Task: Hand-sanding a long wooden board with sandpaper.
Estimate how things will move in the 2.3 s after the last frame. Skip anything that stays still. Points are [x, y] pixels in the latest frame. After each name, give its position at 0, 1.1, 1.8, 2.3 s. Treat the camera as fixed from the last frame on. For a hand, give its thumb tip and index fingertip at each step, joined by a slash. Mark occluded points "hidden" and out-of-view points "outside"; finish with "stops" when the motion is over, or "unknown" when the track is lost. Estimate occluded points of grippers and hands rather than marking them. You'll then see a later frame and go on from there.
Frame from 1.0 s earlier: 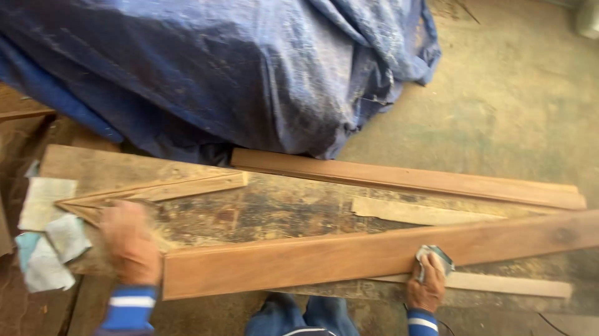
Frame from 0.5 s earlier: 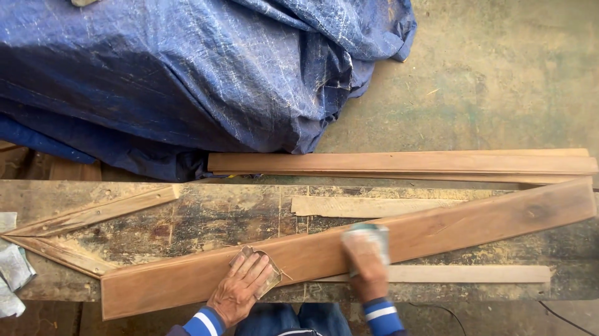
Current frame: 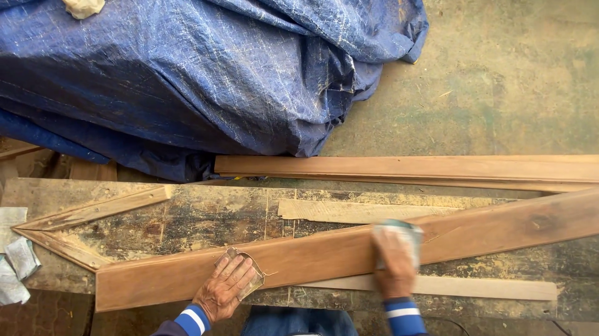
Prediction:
blue-white sandpaper piece: [401, 241] [441, 241] [440, 240] [414, 243]
brown folded sandpaper piece: [244, 273] [308, 266] [365, 251] [240, 267]
left hand: [244, 291]/[255, 271] [304, 283]/[322, 265] [362, 266]/[372, 250] [231, 281]/[252, 269]
right hand: [386, 258]/[372, 236] [423, 254]/[417, 229] [424, 258]/[417, 228] [387, 257]/[383, 231]

